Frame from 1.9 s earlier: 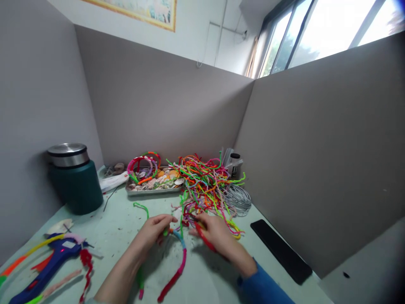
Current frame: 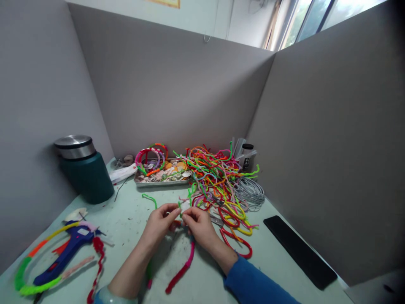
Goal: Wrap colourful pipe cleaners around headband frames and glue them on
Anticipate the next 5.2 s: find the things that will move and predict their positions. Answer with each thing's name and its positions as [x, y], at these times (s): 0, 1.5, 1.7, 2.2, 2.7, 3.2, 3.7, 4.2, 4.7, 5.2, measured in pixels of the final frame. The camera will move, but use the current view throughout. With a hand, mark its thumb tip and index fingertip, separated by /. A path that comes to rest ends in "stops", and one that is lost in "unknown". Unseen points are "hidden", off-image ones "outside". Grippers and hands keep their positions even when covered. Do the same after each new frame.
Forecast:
left hand: [183, 209]/[182, 210] [183, 212]/[181, 217] [184, 211]/[184, 215] [180, 215]/[183, 216] [181, 211]/[180, 214] [181, 212]/[181, 205] [178, 217]/[183, 218] [184, 212]/[182, 215] [180, 216]/[184, 213] [181, 216]/[182, 221]

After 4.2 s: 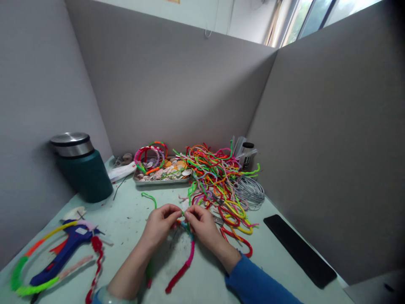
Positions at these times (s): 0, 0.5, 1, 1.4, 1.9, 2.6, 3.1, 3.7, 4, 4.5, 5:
short green pipe cleaner piece: [183, 213] [182, 214] [183, 215] [182, 212] hidden hidden [178, 211] [166, 214] hidden hidden hidden
left hand: [183, 212]/[182, 215] [179, 215]/[183, 212] [181, 215]/[182, 220] [183, 212]/[181, 215] [179, 217]/[183, 217] [182, 213]/[184, 218] [181, 210]/[178, 214] [164, 211]/[166, 213] [156, 208]/[160, 209] [157, 208]/[160, 211] [158, 210]/[161, 214]
right hand: [185, 213]/[187, 219] [188, 214]/[188, 219] [188, 213]/[187, 216] [184, 214]/[186, 219] [187, 217]/[186, 220] [185, 213]/[187, 219] [190, 211]/[185, 206] [196, 206]/[189, 199] [165, 228]/[167, 218] [157, 237]/[165, 219] [163, 226]/[167, 217]

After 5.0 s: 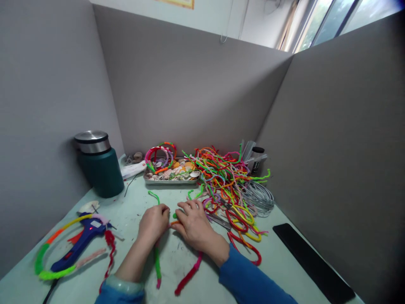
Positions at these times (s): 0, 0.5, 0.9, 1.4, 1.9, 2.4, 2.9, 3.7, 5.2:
red, blue, orange and green headband: [174, 223] [174, 223] [174, 223] [174, 223] [174, 223] [174, 223] [182, 225] [183, 213] [192, 208]
left hand: [167, 210]/[170, 213] [168, 211]/[170, 215] [170, 213]/[172, 215] [170, 212]/[172, 216] [171, 212]/[173, 217] [183, 210]/[182, 213] [178, 210]/[175, 214] [179, 209]/[177, 207] [185, 208]/[184, 208]
right hand: [173, 226]/[176, 217] [172, 229]/[177, 224] [176, 226]/[175, 218] [178, 216]/[178, 218] [178, 218]/[176, 218] [184, 209]/[184, 213] [186, 222]/[189, 220] [187, 214]/[187, 216] [191, 210]/[190, 210]

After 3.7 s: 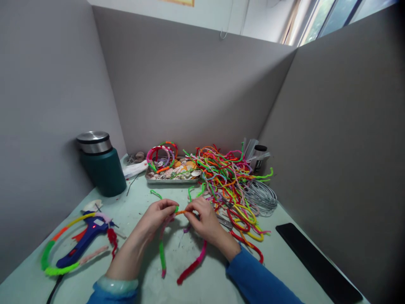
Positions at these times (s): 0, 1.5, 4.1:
red, blue, orange and green headband: [180, 213] [187, 207] [177, 229]
short green pipe cleaner piece: [177, 209] [185, 207] hidden
left hand: [179, 207]/[178, 206] [185, 207]/[185, 207] [192, 213]/[192, 206]
right hand: [187, 213]/[187, 215] [192, 208]/[190, 209] [110, 230]/[115, 230]

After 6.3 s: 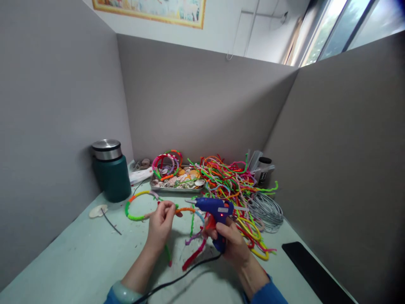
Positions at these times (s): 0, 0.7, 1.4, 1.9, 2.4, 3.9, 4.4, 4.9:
red, blue, orange and green headband: [186, 209] [181, 199] [184, 204] [184, 205] [186, 214] [180, 205] stops
blue hot glue gun: [217, 212] [213, 218] [218, 217] [214, 216] [211, 220] [204, 225] stops
left hand: [176, 207]/[175, 209] [173, 200]/[172, 204] [177, 203]/[175, 211] [176, 202]/[175, 210] [181, 214]/[187, 197] [177, 203]/[173, 201] [179, 205]/[175, 201] [176, 203]/[172, 202]
right hand: [216, 224]/[212, 224] [203, 239]/[199, 224] [213, 229]/[203, 226] [205, 223]/[200, 224] [202, 229]/[200, 225] [199, 236]/[199, 231] [193, 236]/[194, 234] [195, 234]/[196, 234]

